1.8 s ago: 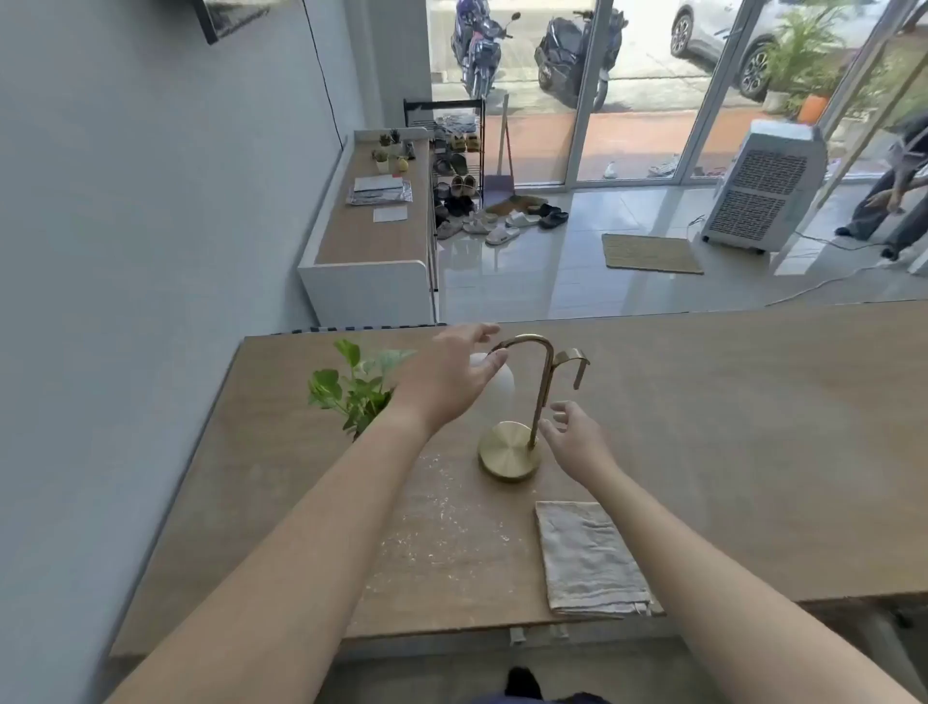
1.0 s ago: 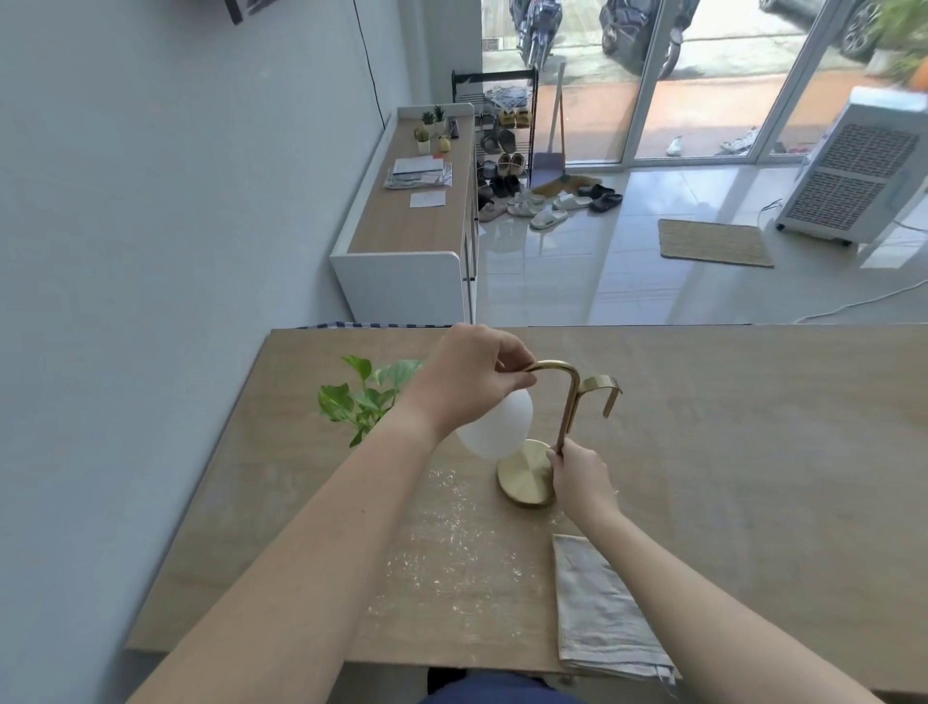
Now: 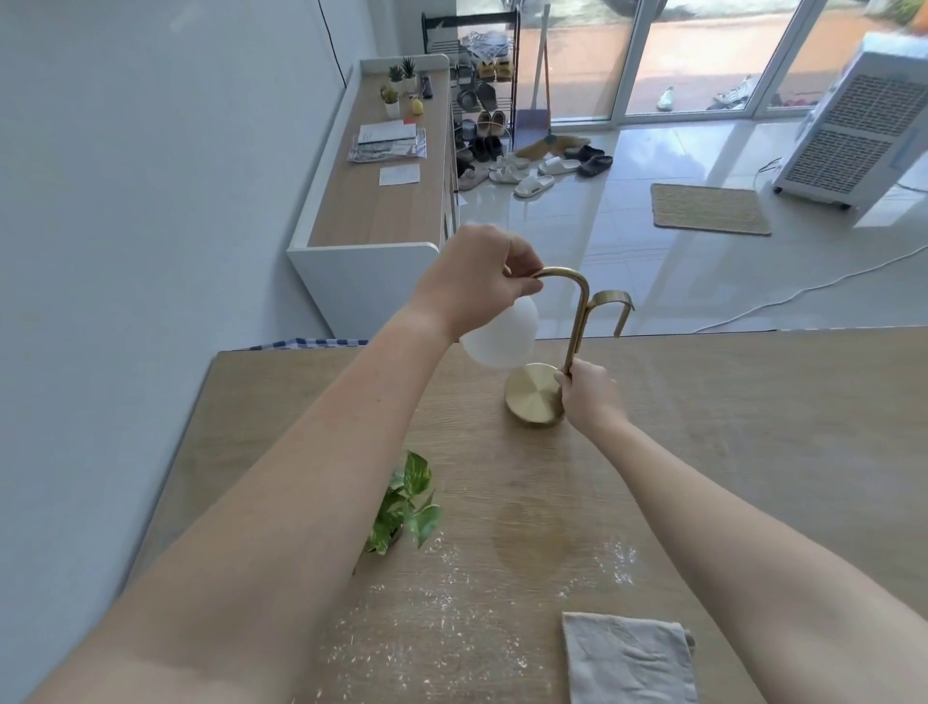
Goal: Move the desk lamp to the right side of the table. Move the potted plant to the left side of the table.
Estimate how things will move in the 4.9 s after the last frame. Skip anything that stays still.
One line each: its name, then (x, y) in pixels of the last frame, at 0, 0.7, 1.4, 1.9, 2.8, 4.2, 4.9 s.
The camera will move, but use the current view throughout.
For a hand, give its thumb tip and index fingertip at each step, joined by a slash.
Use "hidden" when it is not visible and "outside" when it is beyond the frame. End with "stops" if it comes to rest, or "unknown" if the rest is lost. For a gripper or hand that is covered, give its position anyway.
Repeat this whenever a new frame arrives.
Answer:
small green potted plant: (402, 508) (402, 508) (402, 508) (402, 508) (368, 498) (377, 363) (385, 357)
left hand: (533, 285)/(535, 275) (539, 294)/(544, 274) (237, 522)/(254, 499) (268, 548)/(314, 544) (288, 539)/(334, 524) (292, 389)/(346, 387) (322, 373)/(358, 374)
right hand: (564, 371)/(566, 388) (567, 391)/(566, 396) (490, 494)/(473, 494) (422, 523)/(401, 525) (414, 525)/(397, 521) (415, 390)/(405, 388) (415, 380)/(410, 376)

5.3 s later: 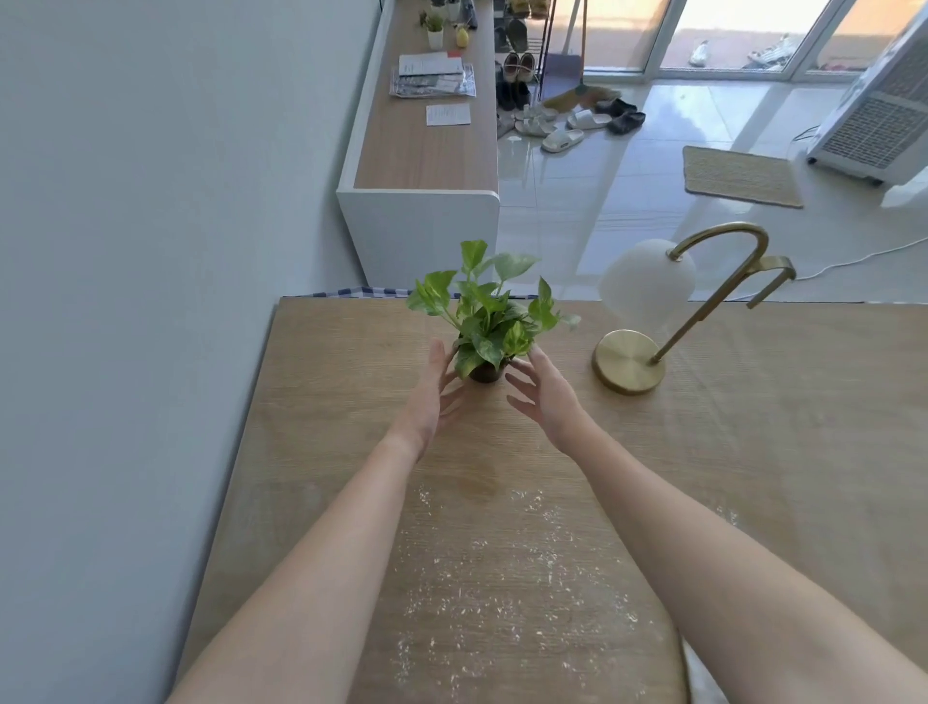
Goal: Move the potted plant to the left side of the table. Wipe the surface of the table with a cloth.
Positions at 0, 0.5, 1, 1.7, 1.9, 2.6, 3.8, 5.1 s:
folded beige cloth: (700, 682) (700, 682) (700, 682) (787, 697) (861, 662) (802, 580) (791, 603) (727, 650)
left hand: (440, 336)/(460, 339) (424, 454)/(409, 426) (506, 654)/(473, 585) (476, 649)/(439, 590) stops
right hand: (527, 343)/(516, 344) (576, 440)/(568, 414) (693, 625)/(691, 574) (708, 661)/(705, 600) (782, 611)/(779, 556) (738, 532)/(742, 492) (717, 551)/(726, 508) (656, 632)/(644, 577)

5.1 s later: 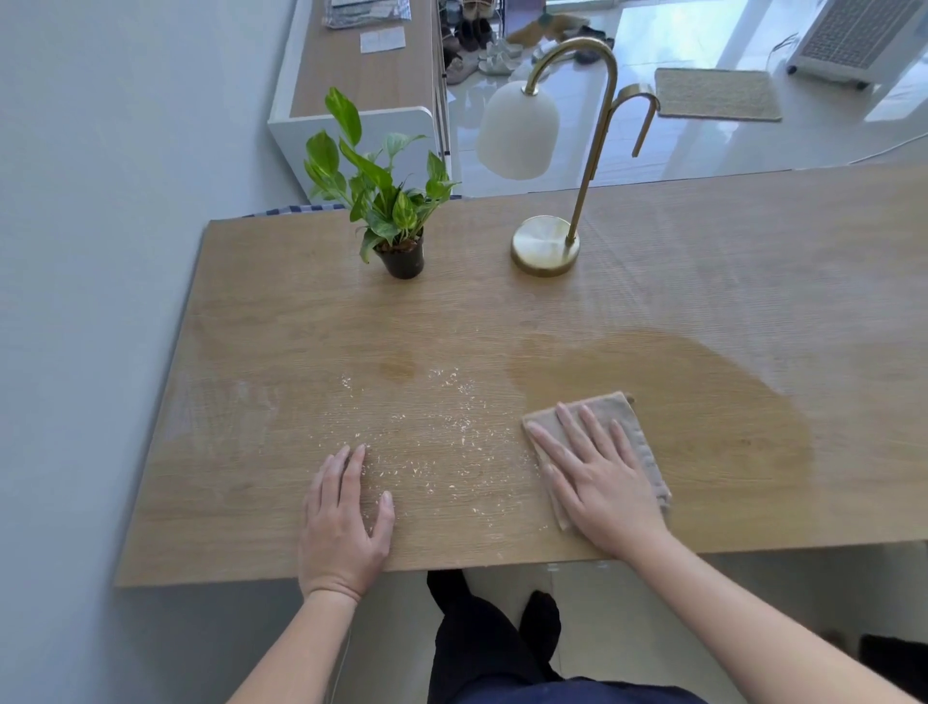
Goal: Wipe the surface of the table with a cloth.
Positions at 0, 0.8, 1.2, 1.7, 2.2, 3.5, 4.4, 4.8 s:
folded beige cloth: (596, 457) (630, 401) (565, 353) (609, 400) (572, 493) (574, 421) (510, 334) (542, 358)
left hand: (383, 493)/(359, 452) (382, 492)/(360, 451) (380, 492)/(359, 451) (380, 490)/(359, 450) (380, 493)/(357, 452) (349, 485)/(327, 444) (289, 472)/(272, 437) (290, 471)/(271, 435)
right hand: (548, 463)/(539, 419) (590, 407)/(576, 368) (518, 343)/(520, 308) (565, 393)/(557, 358) (527, 504)/(516, 458) (535, 429)/(519, 390) (469, 313)/(482, 283) (503, 353)/(497, 319)

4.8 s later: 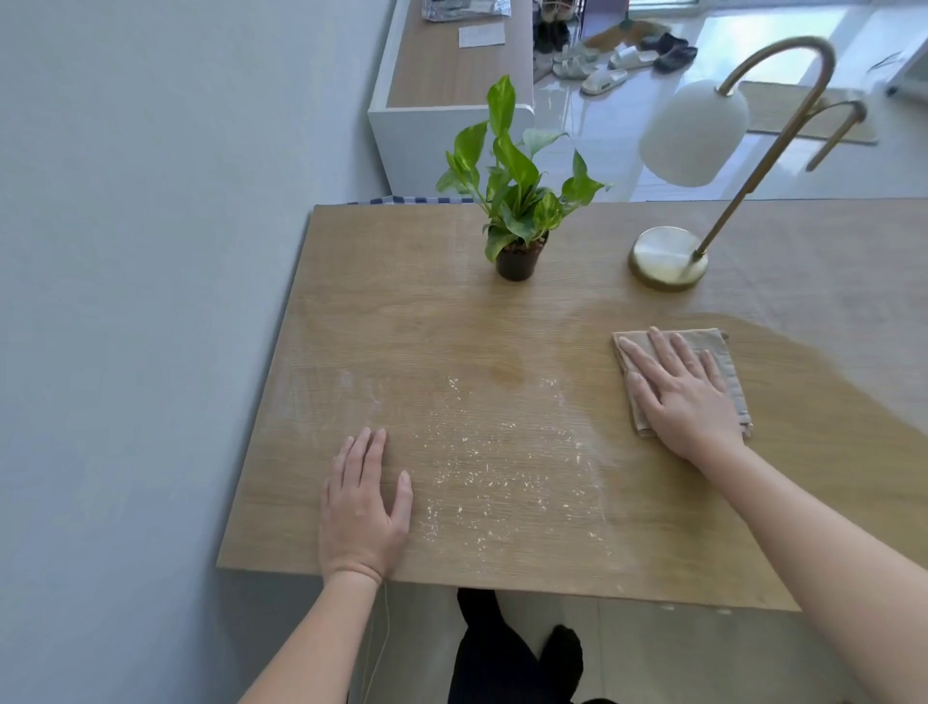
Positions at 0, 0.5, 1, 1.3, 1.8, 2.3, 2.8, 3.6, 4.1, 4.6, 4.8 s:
folded beige cloth: (680, 382) (609, 395) (574, 385) (661, 393) (645, 512) (619, 511) (663, 492) (698, 536) (613, 471) (615, 398) (552, 430)
right hand: (636, 372)/(628, 335) (569, 401)/(550, 366) (528, 385)/(518, 349) (614, 387)/(603, 349) (600, 520)/(584, 473) (568, 505)/(565, 456) (611, 469)/(617, 425) (649, 541)/(632, 490) (564, 468)/(556, 424) (570, 372)/(588, 337) (502, 423)/(503, 382)

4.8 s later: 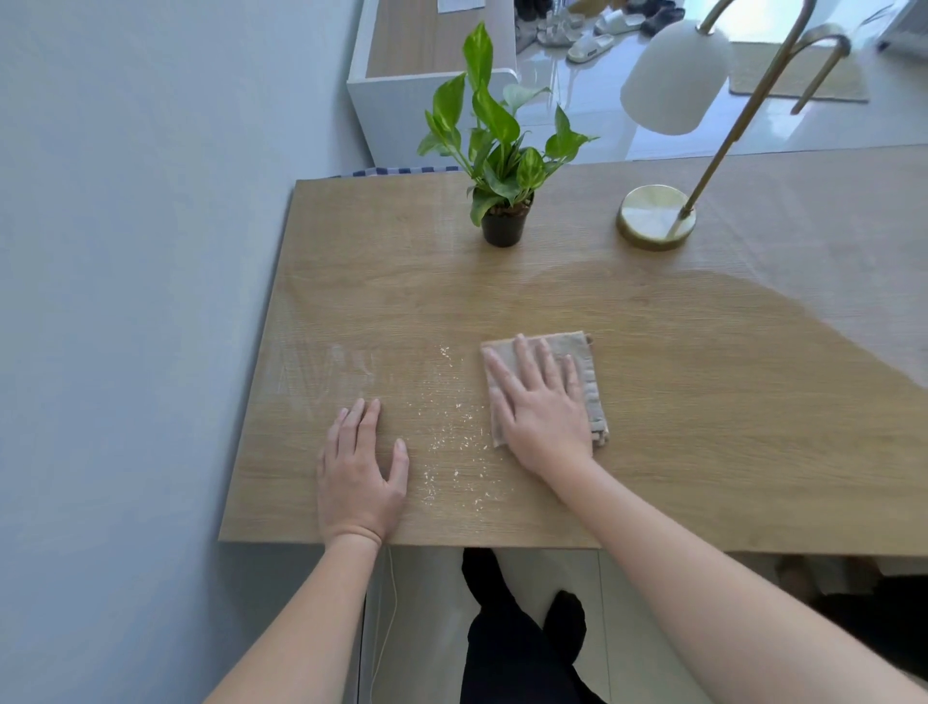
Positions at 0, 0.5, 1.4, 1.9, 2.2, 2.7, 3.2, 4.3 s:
folded beige cloth: (544, 389) (617, 391) (558, 441) (591, 370) (585, 408) (501, 356) (527, 340) (469, 480)
left hand: (397, 441)/(372, 404) (395, 440)/(372, 403) (397, 442)/(372, 406) (399, 441)/(374, 403) (342, 441)/(315, 408) (324, 438)/(294, 408) stops
right hand: (494, 384)/(494, 344) (569, 377)/(572, 339) (508, 438)/(504, 394) (543, 354)/(551, 318) (547, 418)/(525, 380) (453, 351)/(452, 316) (481, 323)/(492, 287) (424, 496)/(412, 450)

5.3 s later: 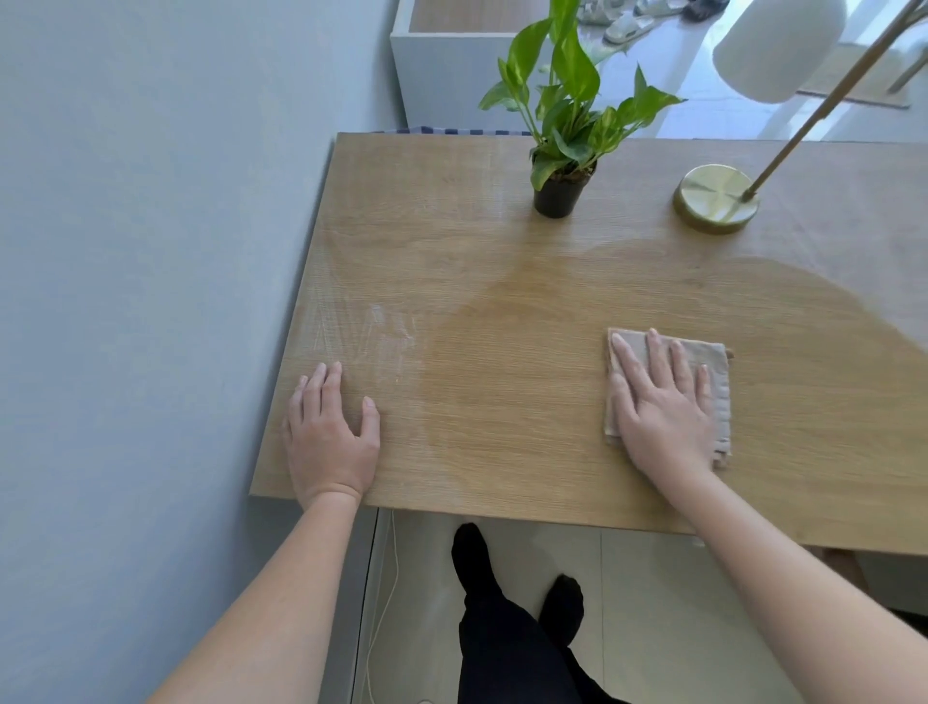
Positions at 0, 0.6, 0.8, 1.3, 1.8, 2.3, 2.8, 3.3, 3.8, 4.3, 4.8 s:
folded beige cloth: (668, 395) (667, 372) (580, 348) (546, 414) (468, 440) (477, 285) (481, 297) (458, 318) (520, 477) (510, 394) (535, 376)
left hand: (363, 400)/(331, 369) (362, 399)/(331, 365) (359, 399)/(332, 367) (351, 399)/(331, 367) stops
right hand: (618, 375)/(621, 336) (619, 358)/(617, 319) (532, 330)/(543, 291) (508, 434)/(480, 401) (429, 472)/(399, 438) (429, 281)/(425, 250) (441, 305)/(421, 277) (412, 321)/(403, 285) (486, 520)/(450, 490) (461, 395)/(455, 351) (493, 370)/(489, 328)

